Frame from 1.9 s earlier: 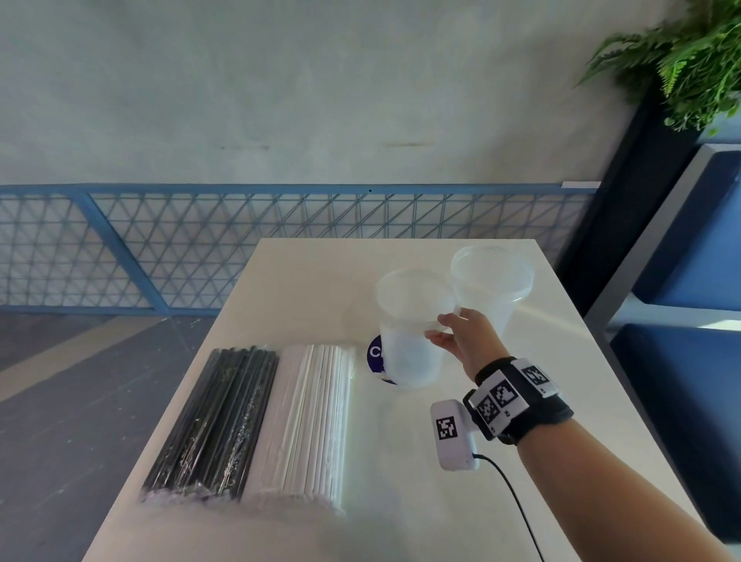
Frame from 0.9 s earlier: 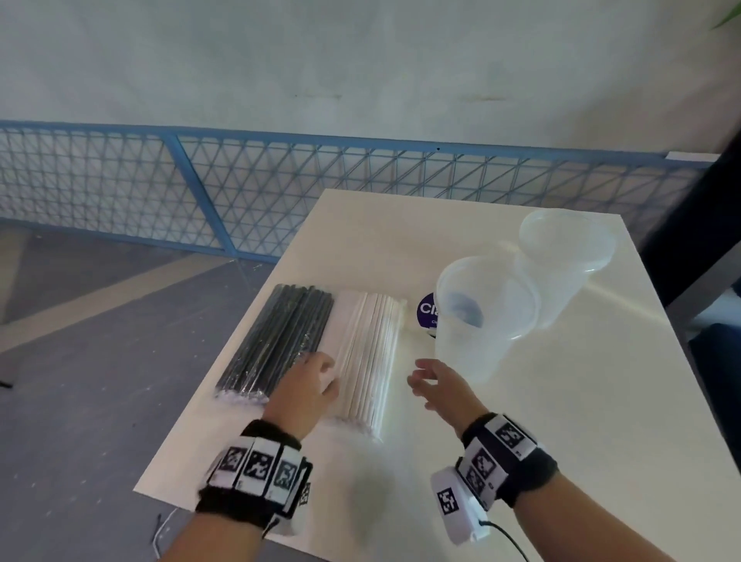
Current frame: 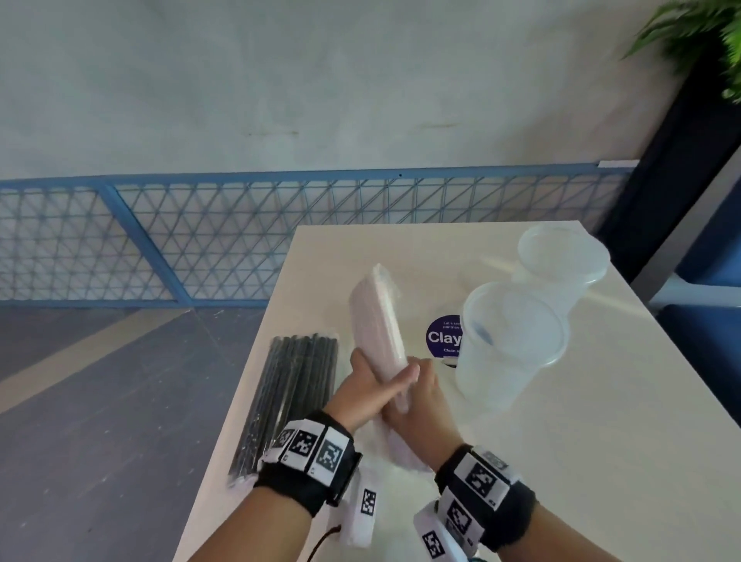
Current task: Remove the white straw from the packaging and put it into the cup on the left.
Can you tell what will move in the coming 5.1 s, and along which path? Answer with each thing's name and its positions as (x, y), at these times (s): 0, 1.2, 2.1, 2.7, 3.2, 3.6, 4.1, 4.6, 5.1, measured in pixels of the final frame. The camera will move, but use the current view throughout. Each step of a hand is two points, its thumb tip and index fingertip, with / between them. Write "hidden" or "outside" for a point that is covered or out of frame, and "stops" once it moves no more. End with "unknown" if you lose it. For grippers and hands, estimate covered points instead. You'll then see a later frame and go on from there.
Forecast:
clear plastic bag of white straws: (384, 359) (410, 390) (416, 379) (428, 368) (434, 376) (435, 375) (439, 371) (431, 370) (429, 378)
bunch of white wrapped straws: hidden hidden hidden hidden hidden hidden hidden (447, 316) (456, 292)
left hand: (420, 361)/(380, 351) (417, 380)/(395, 350) (424, 396)/(403, 353) (433, 392)/(421, 341) (445, 400)/(430, 346) (446, 381)/(424, 365) (450, 378)/(432, 351) (452, 363)/(428, 333) (447, 360)/(428, 337)
right hand: (387, 391)/(401, 362) (447, 324)/(454, 320) (437, 289)/(419, 295) (433, 340)/(405, 304) (429, 357)/(411, 329) (435, 339)/(425, 329) (442, 305)/(435, 269) (426, 272)/(432, 267) (426, 273)/(433, 272)

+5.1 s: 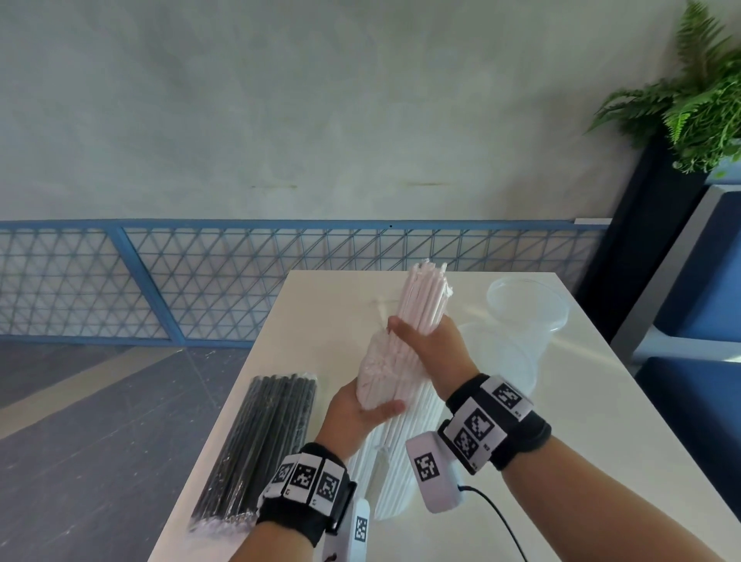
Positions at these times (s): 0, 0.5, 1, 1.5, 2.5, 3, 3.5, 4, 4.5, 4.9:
clear plastic bag of white straws: (390, 419) (393, 409) (392, 412) (383, 406) (392, 398) (386, 394) (387, 421) (387, 413) (390, 412) (394, 412)
bunch of white wrapped straws: (413, 336) (432, 303) (454, 279) (492, 257) (485, 349) (503, 352) stops
left hand: (407, 402)/(393, 379) (406, 394)/(395, 375) (399, 386)/(390, 380) (394, 374)/(378, 380) (393, 379)/(384, 377) (387, 395)/(379, 376) (399, 446)/(383, 396) (402, 451)/(386, 412) (400, 418)/(382, 382) (407, 400)/(382, 360)
right hand: (388, 318)/(397, 317) (399, 302)/(408, 302) (419, 272)/(426, 277) (427, 277)/(429, 281) (461, 326)/(486, 307) (381, 383)/(435, 319) (382, 427)/(401, 382) (376, 436)/(401, 394) (400, 410)/(426, 356) (404, 382)/(424, 349)

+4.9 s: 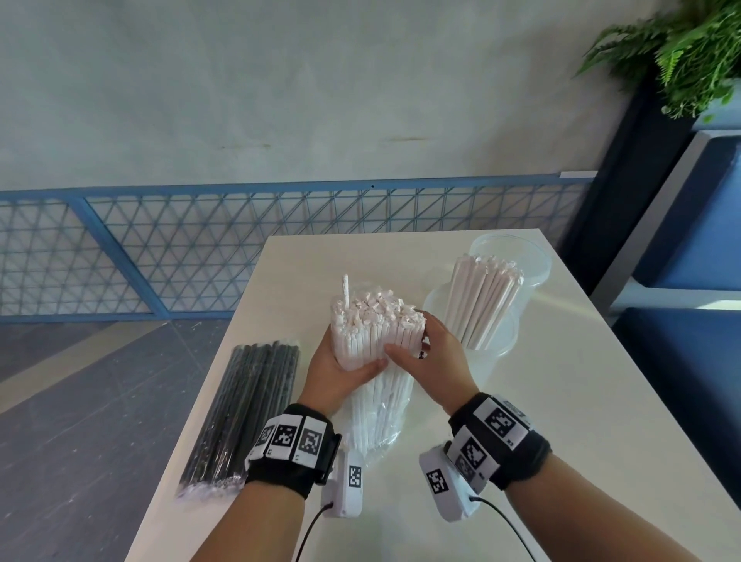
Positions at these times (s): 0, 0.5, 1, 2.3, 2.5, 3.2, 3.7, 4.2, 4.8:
bunch of white wrapped straws: hidden (409, 352) (429, 327) (525, 224) (573, 205) (483, 297) (484, 294) (524, 303) (524, 303)
left hand: (388, 362)/(362, 323) (393, 367)/(366, 325) (397, 368)/(374, 327) (406, 359)/(381, 324) (404, 360)/(380, 327) (396, 362)/(372, 330) (394, 363)/(374, 331) (388, 368)/(372, 335) (386, 374)/(372, 335)
right hand: (384, 343)/(405, 310) (404, 300)/(413, 288) (402, 282)/(424, 283) (488, 211)/(488, 219) (528, 195)/(535, 203) (458, 272)/(487, 264) (449, 278)/(499, 245) (391, 327)/(406, 292) (369, 354)/(387, 326)

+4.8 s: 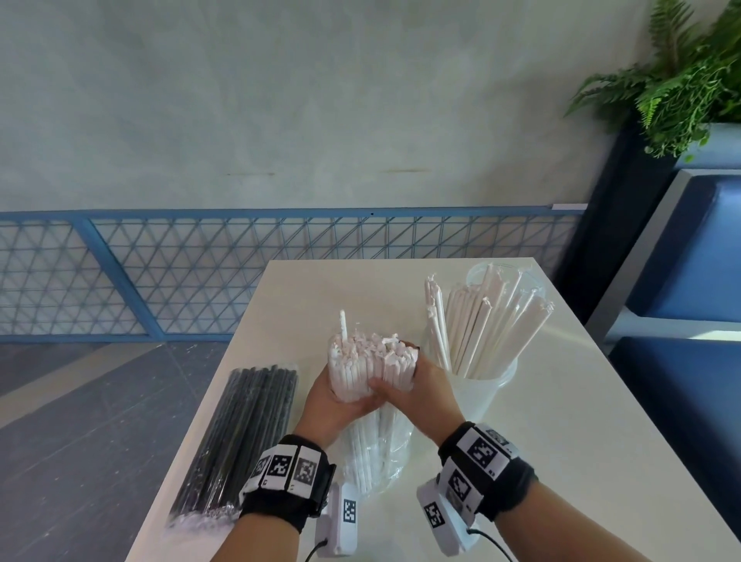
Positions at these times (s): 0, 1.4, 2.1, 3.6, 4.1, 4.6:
clear plastic bag of white straws: (374, 408) (373, 409) (378, 407) (378, 409) (388, 401) (384, 402)
bunch of white wrapped straws: hidden (440, 338) (454, 317) (497, 289) (491, 312) (486, 321)
left hand: (385, 400)/(371, 360) (392, 403)/(381, 366) (399, 392)/(383, 357) (389, 386)/(376, 359) (405, 381)/(384, 352) (402, 381)/(383, 357)
right hand: (368, 379)/(386, 352) (417, 305)/(423, 306) (435, 280)/(445, 277) (478, 249)/(484, 246) (472, 287)/(504, 260) (457, 313)/(533, 265)

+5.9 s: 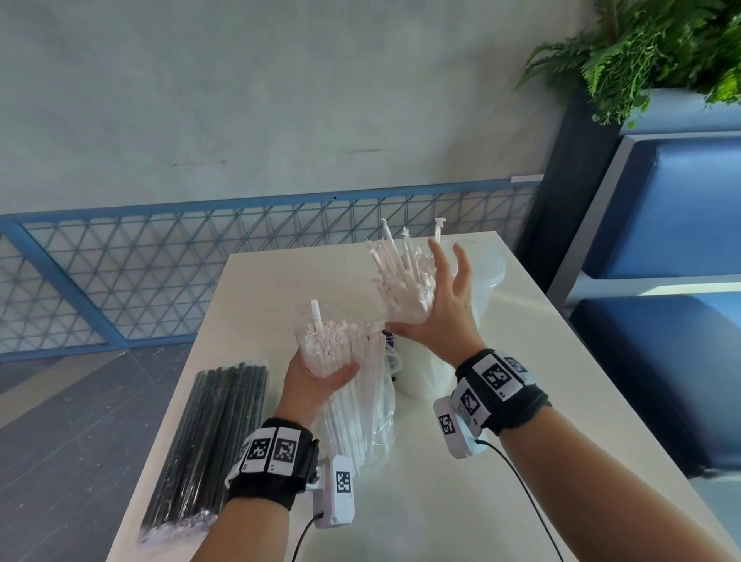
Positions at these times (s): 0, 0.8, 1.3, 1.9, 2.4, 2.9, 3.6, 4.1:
clear plastic bag of white straws: (351, 390) (351, 391) (353, 401) (349, 412) (347, 404) (343, 404) (356, 408) (354, 400)
bunch of white wrapped straws: (411, 290) (430, 288) hidden hidden hidden hidden hidden hidden
bunch of white wrapped straws: hidden hidden hidden hidden hidden (375, 377) (387, 343) (434, 290)
left hand: (357, 367)/(346, 345) (360, 369)/(345, 346) (358, 391)/(349, 362) (351, 400)/(344, 367) (350, 381)/(342, 354) (349, 383)/(343, 362) (367, 388)/(358, 367) (364, 376)/(357, 363)
right hand: (377, 327)/(429, 242) (412, 287)/(455, 260) (363, 347)/(377, 306) (335, 371)/(336, 320) (339, 372)/(345, 331) (353, 354)/(356, 348) (352, 334)/(370, 323) (431, 247)/(430, 251)

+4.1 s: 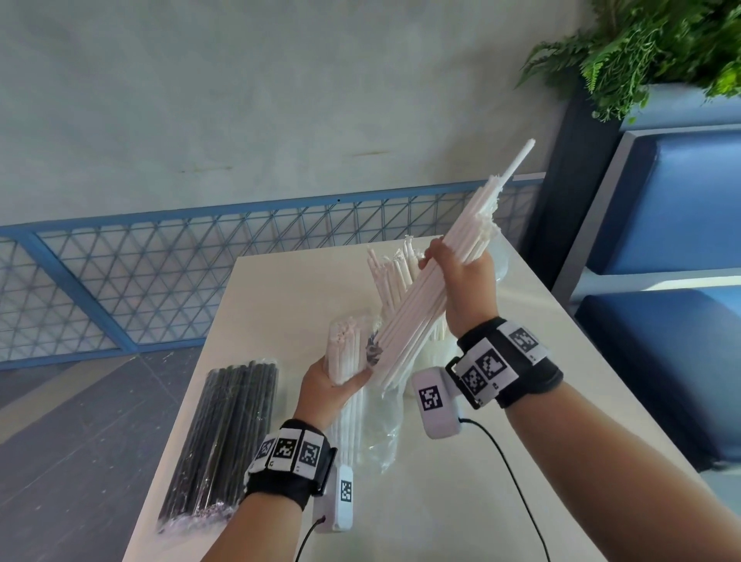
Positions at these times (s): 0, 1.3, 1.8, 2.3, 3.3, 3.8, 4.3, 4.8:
clear plastic bag of white straws: (362, 394) (357, 393) (354, 404) (363, 415) (361, 396) (357, 384) (347, 378) (365, 396)
bunch of white wrapped straws: hidden hidden (341, 395) (358, 392) (450, 236) (420, 285) stops
left hand: (371, 370)/(364, 357) (359, 369)/(347, 359) (371, 402)/(352, 359) (379, 411)/(366, 383) (354, 370)/(352, 365) (329, 348)/(349, 355) (282, 346)/(329, 346) (286, 374)/(323, 361)
right hand: (434, 242)/(433, 247) (400, 295)/(449, 254) (335, 375)/(343, 334) (335, 363)/(344, 359) (432, 172)/(445, 157) (399, 256)/(426, 224) (415, 291)/(469, 231) (452, 407)/(443, 405)

